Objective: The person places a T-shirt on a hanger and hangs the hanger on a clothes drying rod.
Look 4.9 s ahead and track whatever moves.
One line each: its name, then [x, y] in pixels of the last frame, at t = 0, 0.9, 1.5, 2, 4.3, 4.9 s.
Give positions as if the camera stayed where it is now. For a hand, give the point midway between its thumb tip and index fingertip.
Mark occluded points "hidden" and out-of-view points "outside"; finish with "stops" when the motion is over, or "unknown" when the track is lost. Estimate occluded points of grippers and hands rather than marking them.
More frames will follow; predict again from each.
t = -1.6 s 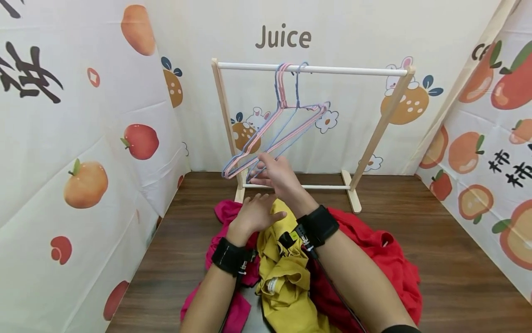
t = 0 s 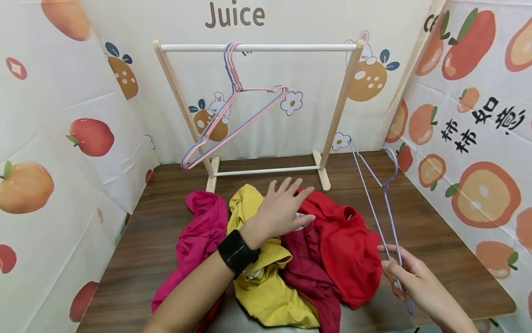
blue wire hanger: [381, 213] [392, 220] [390, 223] [395, 232] [380, 244] [376, 240]
left hand: [315, 203] [336, 212] [336, 189] [330, 174] [317, 177] [332, 188]
right hand: [382, 258] [392, 276] [394, 280] [399, 287] [408, 311] [399, 303]

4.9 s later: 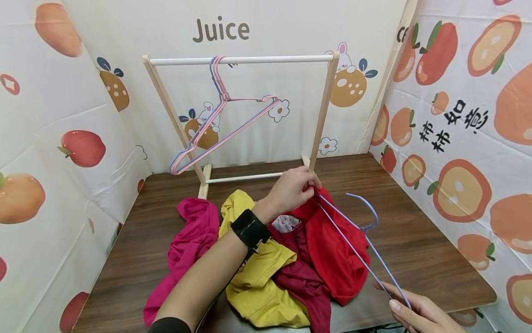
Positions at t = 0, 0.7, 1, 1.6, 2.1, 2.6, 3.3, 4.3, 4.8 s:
blue wire hanger: [360, 237] [352, 232] [350, 230] [344, 220] [341, 196] [343, 196] [340, 191] [314, 171] [311, 170]
bright red T-shirt: [335, 245] [333, 247] [332, 248] [331, 241] [323, 230] [327, 223] [321, 218] [327, 230] [339, 229]
left hand: [317, 188] [331, 205] [330, 205] [313, 195] [299, 187] [301, 188] [298, 187] [276, 174] [273, 175]
right hand: [382, 296] [371, 285] [367, 283] [366, 274] [329, 252] [302, 231] [317, 236] [360, 232] unknown

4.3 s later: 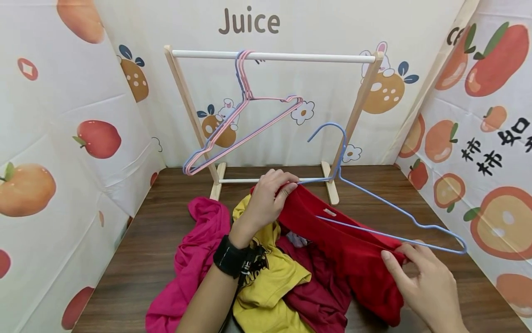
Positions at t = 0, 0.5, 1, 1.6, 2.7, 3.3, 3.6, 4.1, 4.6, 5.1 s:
blue wire hanger: [343, 185] [339, 184] [330, 187] [324, 193] [338, 206] [335, 204] [334, 201] [336, 201] [352, 200] [351, 201]
bright red T-shirt: [353, 254] [368, 255] [369, 255] [365, 257] [350, 253] [345, 257] [346, 257] [346, 257] [349, 252] [346, 251]
left hand: [299, 185] [296, 186] [299, 187] [304, 192] [318, 204] [315, 202] [312, 200] [312, 198] [302, 197] [293, 194]

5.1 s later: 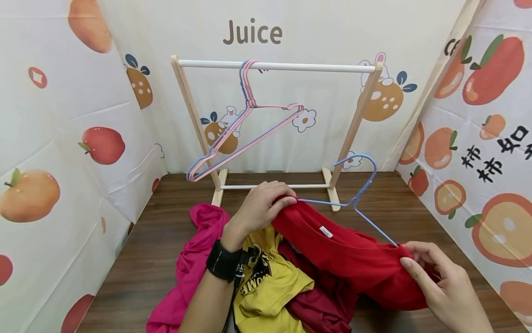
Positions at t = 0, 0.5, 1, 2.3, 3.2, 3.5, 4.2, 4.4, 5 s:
blue wire hanger: [353, 206] [349, 203] [364, 151] [359, 115] [364, 115] stops
bright red T-shirt: [349, 256] [354, 262] [376, 234] [353, 197] [360, 189] stops
pink wire hanger: [249, 128] [249, 128] [249, 128] [249, 128] [249, 128] [251, 125] [255, 129] [260, 129] [282, 136]
left hand: [296, 200] [294, 194] [292, 185] [293, 188] [205, 167] [189, 165] stops
right hand: [406, 258] [419, 268] [426, 216] [392, 165] [254, 173] [223, 157] [242, 164] [248, 165] [286, 187]

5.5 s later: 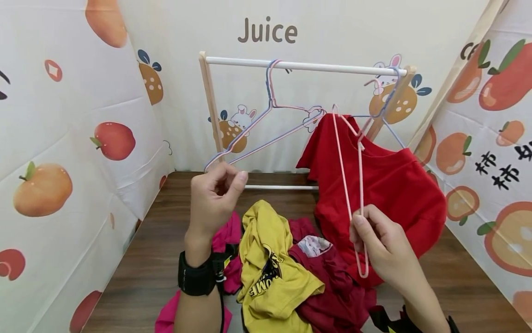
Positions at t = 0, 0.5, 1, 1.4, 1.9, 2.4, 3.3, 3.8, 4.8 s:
pink wire hanger: [353, 180] [374, 191] [383, 197] [376, 194] stops
left hand: [242, 180] [287, 208] [294, 247] [295, 252] [298, 253] [314, 226] [311, 232] [308, 239] [290, 241]
right hand: [355, 227] [384, 251] [398, 263] stops

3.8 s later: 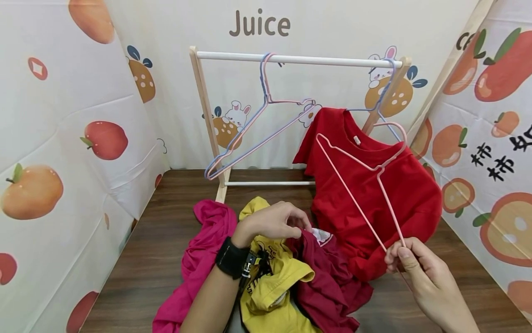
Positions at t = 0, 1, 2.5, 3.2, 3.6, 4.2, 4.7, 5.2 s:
pink wire hanger: [372, 191] [373, 191] [382, 190] [391, 190] [391, 190] [393, 208] [386, 236] [381, 238]
dark maroon T-shirt: [330, 275] [331, 274] [328, 267] [320, 260] [315, 254] [313, 252] stops
left hand: [305, 236] [288, 238] [307, 216] [299, 211] [291, 200] [286, 192] [279, 185] [282, 185]
right hand: [397, 255] [397, 256] [406, 256] [414, 257] [415, 258] [439, 280] [453, 298] [455, 298]

